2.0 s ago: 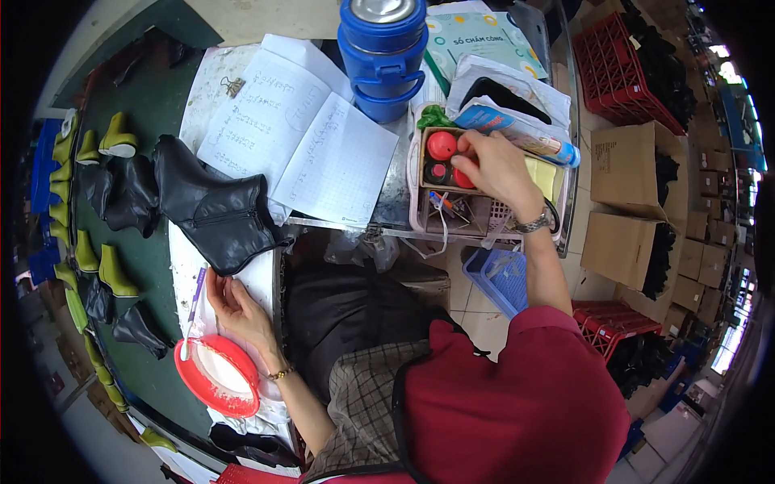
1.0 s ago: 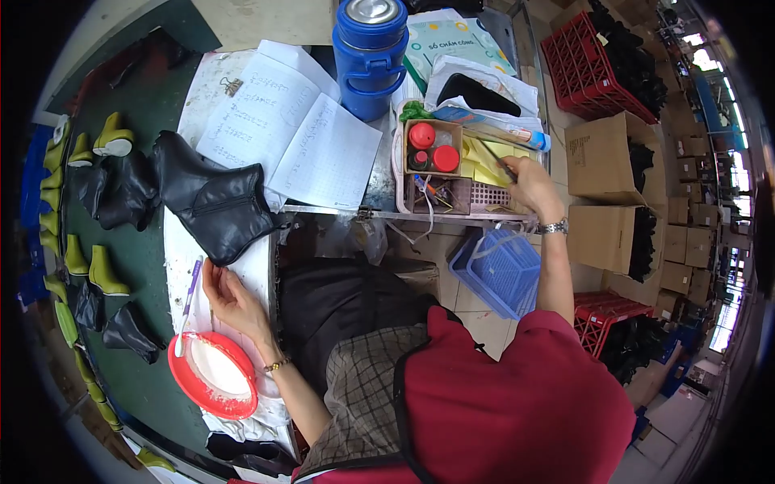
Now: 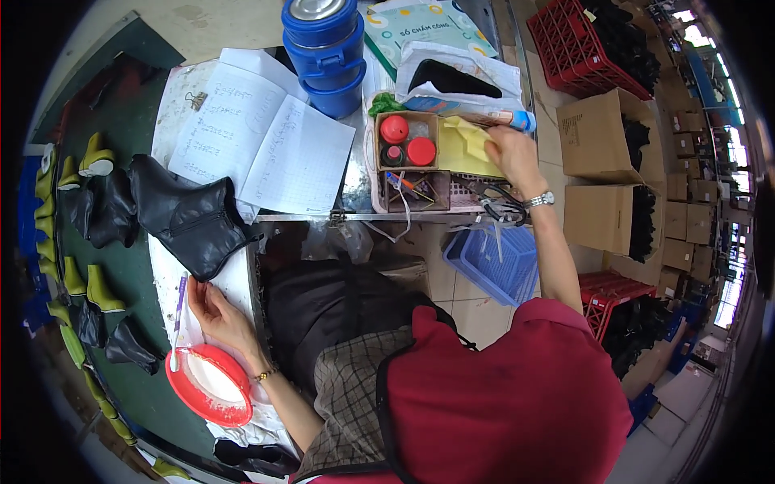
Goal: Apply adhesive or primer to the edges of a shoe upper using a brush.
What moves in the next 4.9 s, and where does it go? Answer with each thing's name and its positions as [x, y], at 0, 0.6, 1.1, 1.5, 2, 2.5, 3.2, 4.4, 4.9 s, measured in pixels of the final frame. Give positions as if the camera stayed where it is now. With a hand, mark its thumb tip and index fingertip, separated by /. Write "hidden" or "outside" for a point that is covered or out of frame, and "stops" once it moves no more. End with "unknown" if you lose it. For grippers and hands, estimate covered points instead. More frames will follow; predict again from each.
yellow sticker sheet: [467, 142] [483, 153] [483, 149] [481, 146] [247, 296] [248, 311] [240, 330] [242, 340] [237, 338]
left hand: [209, 288]/[192, 279] [208, 288]/[189, 279] [211, 285]/[194, 275] [200, 306]/[184, 301] [220, 312]/[191, 279] [209, 328]/[198, 300] [213, 339]/[199, 338] [229, 343]/[185, 332] [223, 341]/[176, 331]
right hand: [490, 145]/[488, 140] [512, 180]/[516, 183] [500, 195]/[500, 191] [514, 156]/[517, 153] [262, 318]/[234, 309] [231, 313]/[224, 301] [218, 325]/[204, 318] [229, 337]/[221, 330] [225, 332]/[202, 330]

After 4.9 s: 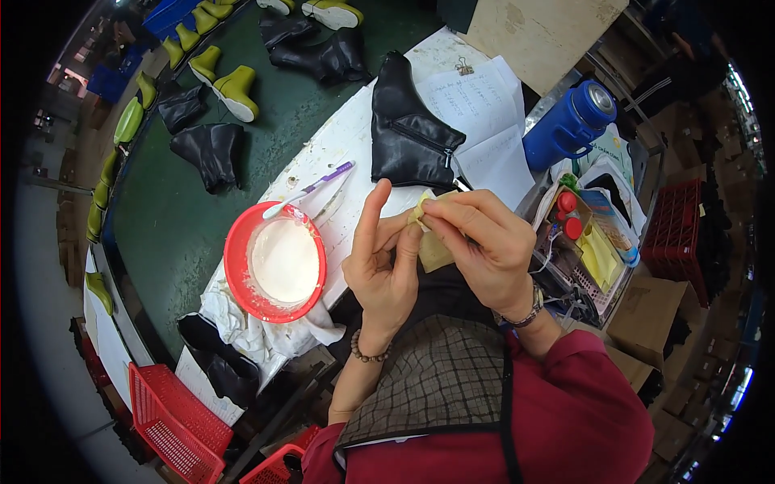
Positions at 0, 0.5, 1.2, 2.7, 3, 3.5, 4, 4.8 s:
black zippered boot upper: [409, 128] [409, 128] [409, 128] [409, 128] [415, 131] [427, 78] [391, 65] [387, 68]
yellow sticker sheet: [436, 235] [447, 252] [590, 247] [596, 253] stops
small red and white sticker: hidden hidden hidden hidden hidden [487, 131] [445, 124] [449, 141]
left hand: [416, 227]/[376, 182] [426, 228]/[394, 185] [465, 235]/[470, 209] [398, 178]/[365, 148] [409, 167]/[386, 153] [378, 94]/[419, 88] [364, 118]/[404, 89] [348, 128]/[398, 114]
right hand: [435, 221]/[432, 201] [459, 240]/[470, 222] [591, 262]/[596, 256] [589, 210]/[590, 207] [592, 203]/[593, 194] [494, 145]/[485, 129] [456, 130]/[440, 115] [443, 156]/[438, 142]

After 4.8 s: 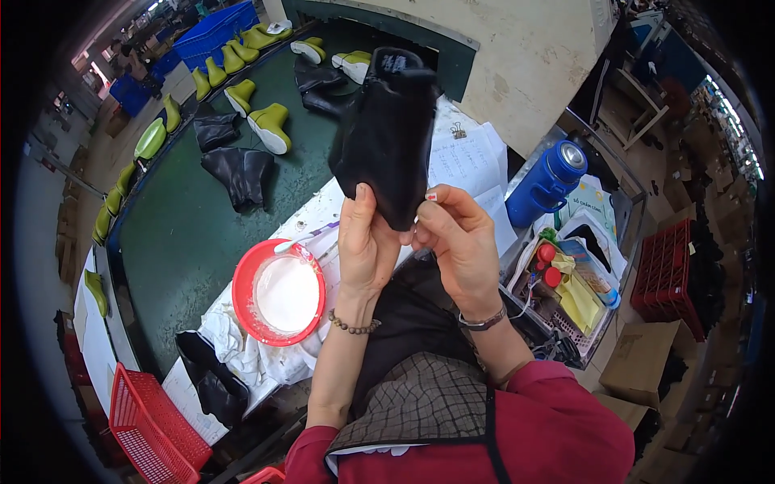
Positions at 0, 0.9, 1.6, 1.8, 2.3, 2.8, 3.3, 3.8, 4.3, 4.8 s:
black zippered boot upper: [387, 139] [377, 148] [376, 159] [374, 155] [358, 160] [378, 166] [378, 158] [456, 174] [650, 204] [602, 178]
small red and white sticker: [431, 196] [424, 200] [415, 217] [420, 217] [415, 212] [411, 208] [388, 185] hidden hidden hidden
left hand: [356, 183]/[394, 174] [347, 207]/[379, 177] [351, 200]/[383, 199] [357, 204]/[390, 205] [367, 225]/[381, 203] [353, 199]/[377, 190] [344, 187]/[368, 187] [446, 228]/[443, 212] [502, 292]/[518, 269] [466, 299]/[478, 281]
right hand: [426, 207]/[423, 197] [424, 214]/[422, 203] [423, 225]/[423, 212] [425, 225]/[432, 211] [428, 230]/[441, 212] [421, 203]/[431, 182] [413, 206]/[419, 184] [486, 233]/[486, 181] [657, 226]/[662, 222] [599, 210]/[601, 204]

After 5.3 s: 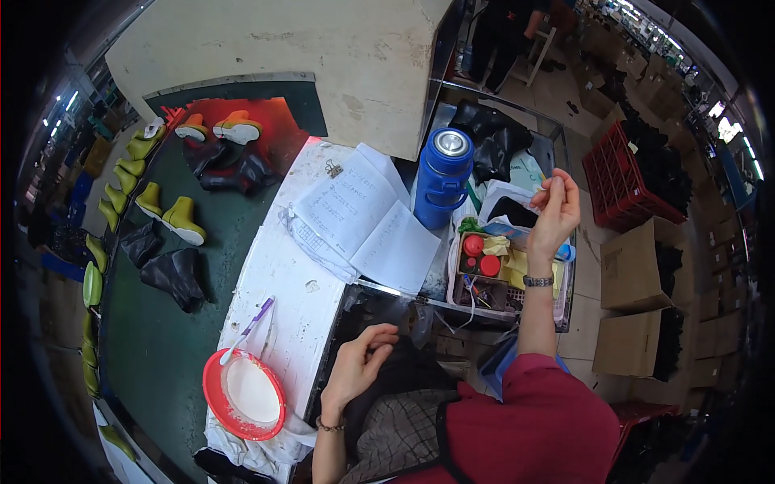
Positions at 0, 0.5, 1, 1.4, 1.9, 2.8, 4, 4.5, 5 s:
black zippered boot upper: [496, 145] [498, 147] [529, 165] stops
black boot upper with sticker: [475, 119] [475, 119] [475, 119] [475, 119] [476, 112] [266, 180] [196, 332] [210, 322] [241, 326]
small red and white sticker: hidden hidden hidden hidden hidden [421, 122] [269, 244] [273, 252] [301, 273]
left hand: [390, 348]/[394, 328] [371, 374]/[369, 360] [368, 368]/[367, 356] [370, 365]/[368, 355] [373, 362]/[369, 351] [346, 306]/[344, 282] [261, 289]/[240, 256] [267, 292]/[242, 267] [296, 304]/[276, 267]
right hand: [559, 179]/[555, 169] [492, 172]/[506, 167] [543, 182]/[549, 178] [491, 144]/[492, 133] [473, 134]/[480, 124] [522, 175]/[509, 172] [369, 239]/[351, 247] [360, 256]/[343, 256] [317, 289]/[305, 272]

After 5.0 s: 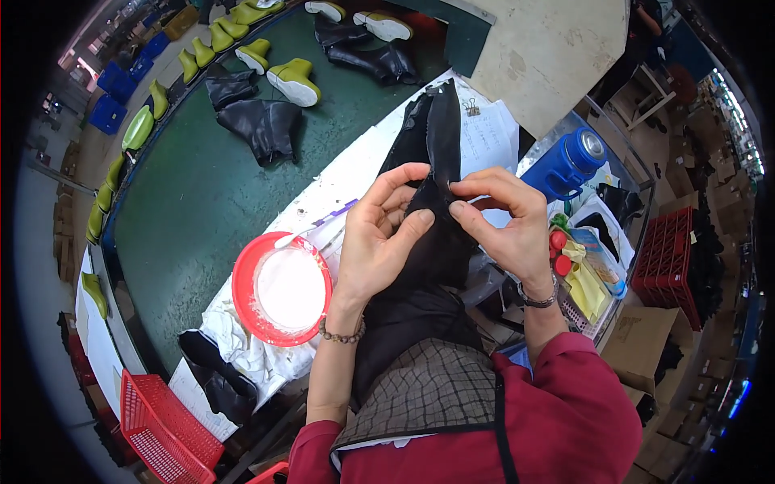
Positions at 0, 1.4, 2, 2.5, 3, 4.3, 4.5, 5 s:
black boot upper with sticker: [434, 206] [453, 216] [481, 209] [471, 174] [437, 188] [676, 106] [629, 128] hidden
small red and white sticker: [451, 185] [464, 208] [490, 195] [461, 207] [428, 196] hidden hidden hidden
left hand: [429, 214]/[422, 167] [443, 231]/[445, 188] [457, 237]/[460, 188] [469, 222]/[461, 216] [416, 209]/[416, 209] [410, 275]/[416, 264] [422, 285]/[430, 275] [435, 296]/[443, 283]
right hand: [459, 208]/[456, 186] [469, 212]/[469, 208] [493, 191]/[494, 195] [470, 209]/[476, 211] [467, 220]/[482, 180] [691, 150]/[701, 145] [654, 133]/[658, 133] [592, 141]/[597, 132]

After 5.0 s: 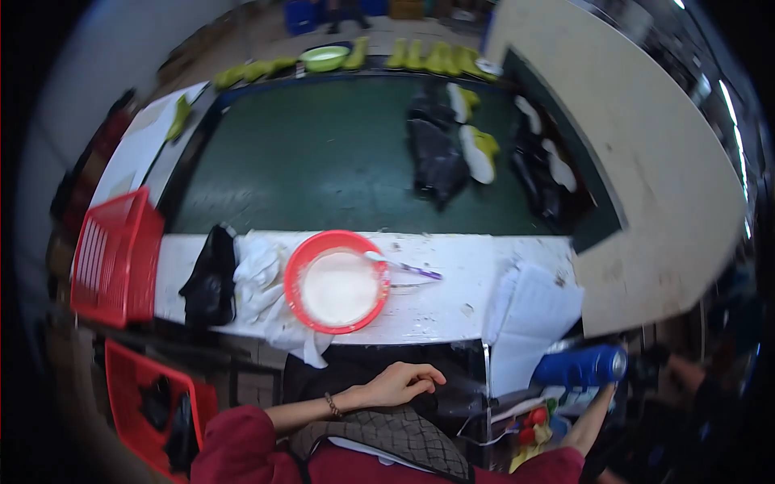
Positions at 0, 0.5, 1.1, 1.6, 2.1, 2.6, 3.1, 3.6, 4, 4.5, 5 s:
black boot upper with grey edge: [211, 281] [211, 281] [211, 281] [216, 282] [216, 298] [272, 321] [278, 331] [226, 270] [225, 272] [203, 266] [288, 286]
purple and white toothbrush: [403, 265] [403, 265] [403, 265] [393, 264] [367, 267] [377, 289] [348, 280] [346, 272] [362, 290] [383, 287] [353, 287]
left hand: [431, 383]/[443, 379] [424, 390]/[436, 382] [274, 346]/[276, 331] [227, 276]/[198, 244] [206, 290]/[201, 266] [260, 303]/[262, 288] [267, 301]/[272, 296] [209, 250]/[204, 237] [231, 317]/[198, 264] [202, 315]/[194, 279] [264, 310]/[256, 281]
right hand: [619, 361]/[627, 358] [671, 368]/[673, 366] [448, 260]/[444, 252] [421, 281]/[418, 264] [390, 273]/[389, 270] [397, 290]/[402, 283] [368, 285]/[372, 271] [356, 284]/[359, 273] [370, 296]/[373, 297] [401, 293]/[405, 286] [373, 294]/[373, 286]

